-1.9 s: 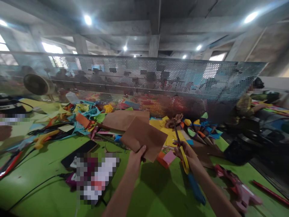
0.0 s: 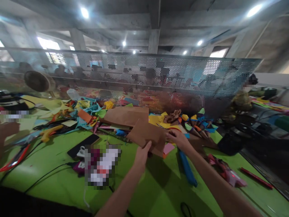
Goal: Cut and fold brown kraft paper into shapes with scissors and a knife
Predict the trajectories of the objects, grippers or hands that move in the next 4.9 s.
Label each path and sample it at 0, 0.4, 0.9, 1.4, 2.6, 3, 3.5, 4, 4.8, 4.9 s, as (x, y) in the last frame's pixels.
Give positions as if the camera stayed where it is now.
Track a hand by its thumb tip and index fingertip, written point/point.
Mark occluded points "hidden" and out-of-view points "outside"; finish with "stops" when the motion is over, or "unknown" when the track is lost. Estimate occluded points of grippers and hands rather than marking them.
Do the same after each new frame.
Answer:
brown kraft paper sheet: (147, 137) (154, 143) (158, 152) (166, 183) (160, 187) (159, 186) (160, 185) (162, 184) (158, 185) (158, 185)
yellow pencil: hidden hidden hidden hidden hidden hidden hidden (180, 132) (144, 151) (143, 152)
left hand: (152, 142)/(152, 141) (138, 141)/(138, 138) (129, 146)/(135, 149) (152, 184)/(158, 177) (155, 199)/(162, 185) (150, 188)/(162, 185) (155, 193)/(154, 171) (157, 190)/(155, 168) (145, 184)/(145, 164) (145, 184)/(145, 163)
right hand: (166, 133)/(168, 136) (171, 138)/(171, 138) (181, 149)/(180, 146) (198, 181)/(201, 183) (197, 174)/(184, 160) (191, 149)/(184, 145) (180, 137)/(178, 138) (179, 136)/(175, 133) (136, 151)/(137, 150) (136, 151)/(138, 151)

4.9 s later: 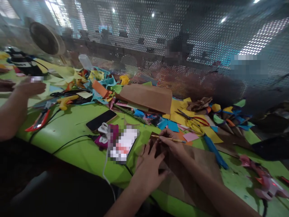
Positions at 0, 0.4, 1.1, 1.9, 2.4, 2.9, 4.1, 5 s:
brown kraft paper sheet: (182, 174) (182, 174) (182, 174) (181, 171) (181, 168) (183, 171) (184, 174) (177, 170)
yellow pencil: (168, 139) (167, 139) (167, 139) (174, 140) (178, 145) (169, 166) (171, 172) (213, 179)
left hand: (167, 170)/(169, 150) (168, 170)/(169, 149) (168, 171)/(168, 148) (163, 161)/(163, 148) (149, 148)/(155, 143) (150, 148)/(156, 143) (151, 149)/(155, 143) (158, 158)/(157, 157)
right hand: (160, 137)/(161, 136) (158, 137)/(160, 139) (159, 136)/(160, 139) (165, 135)/(166, 137) (166, 144)/(169, 145) (157, 165)/(160, 167) (160, 177)/(163, 177) (196, 170)/(189, 164)

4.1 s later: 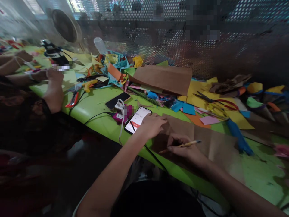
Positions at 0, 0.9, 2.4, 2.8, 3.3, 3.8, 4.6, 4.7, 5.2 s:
brown kraft paper sheet: (194, 152) (189, 148) (182, 162) (181, 160) (180, 160) (180, 160) (178, 156) (178, 157) (185, 167)
yellow pencil: (181, 146) (228, 158) (212, 133) (210, 133) (211, 134) (219, 138) (250, 145) (233, 143) (216, 142)
left hand: (162, 128)/(167, 123) (168, 135)/(168, 134) (191, 151)/(198, 140) (191, 151)/(198, 138) (191, 151)/(196, 139) (191, 152)/(196, 139) (179, 139)/(174, 123) (180, 138)/(173, 122) (186, 144)/(181, 133)
right hand: (169, 149)/(171, 150) (209, 148)/(201, 143) (201, 127)/(199, 127) (199, 128)/(199, 129) (202, 128)/(201, 130) (210, 131)/(210, 133) (229, 132)/(226, 130) (220, 134)/(216, 132) (206, 135)/(202, 132)

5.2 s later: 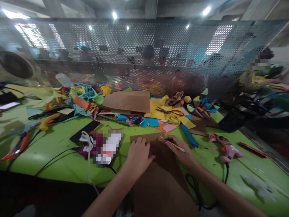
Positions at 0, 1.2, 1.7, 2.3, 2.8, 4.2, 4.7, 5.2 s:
brown kraft paper sheet: (158, 180) (158, 172) (159, 172) (159, 173) (157, 169) (157, 149) (158, 146) (159, 146)
yellow-handled scissors: (169, 115) (169, 115) (169, 115) (169, 115) (169, 115) (169, 115) (176, 111) (197, 126)
yellow pencil: (174, 145) (170, 142) (175, 144) (178, 145) (169, 126) hidden hidden hidden
left hand: (155, 156)/(151, 147) (162, 161)/(160, 145) (162, 160)/(160, 145) (162, 161)/(160, 145) (159, 151)/(159, 144) (154, 125)/(153, 123) (152, 122)/(151, 120) (152, 123)/(151, 121)
right hand: (167, 142)/(165, 140) (163, 137)/(162, 138) (168, 138)/(167, 140) (170, 140)/(170, 142) (166, 124)/(164, 121) (177, 112)/(174, 114) (173, 113)/(172, 107) (188, 125)/(185, 125)

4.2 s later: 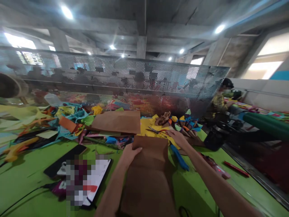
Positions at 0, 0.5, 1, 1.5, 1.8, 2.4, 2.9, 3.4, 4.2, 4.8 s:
yellow-handled scissors: (161, 133) (165, 131) (184, 148) (181, 156) (180, 157) (181, 156) (180, 156) (181, 156) (185, 158) (188, 157)
right hand: (166, 132)/(164, 134) (162, 133)/(162, 127) (176, 147)/(173, 146) (173, 152)/(170, 158) (172, 152)/(171, 158) (174, 151)/(174, 158) (172, 152)/(173, 157) (172, 153)/(173, 158) (175, 156)/(179, 159) (180, 159)/(182, 160)

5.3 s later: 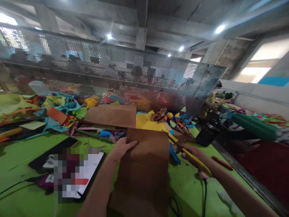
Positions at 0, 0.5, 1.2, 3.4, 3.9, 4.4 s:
brown kraft paper sheet: (143, 171) (144, 173) (151, 190) (156, 199) (153, 200) (149, 199)
yellow-handled scissors: (186, 153) (191, 156) (179, 157) hidden (197, 166) (199, 169)
left hand: (139, 142)/(139, 140) (139, 144)/(140, 142) (150, 158)/(150, 161) (150, 163)/(151, 167) (151, 163)/(152, 166) (151, 159)/(151, 161)
right hand: (179, 155)/(178, 154) (183, 158)/(182, 157) (175, 166)/(169, 155) unknown

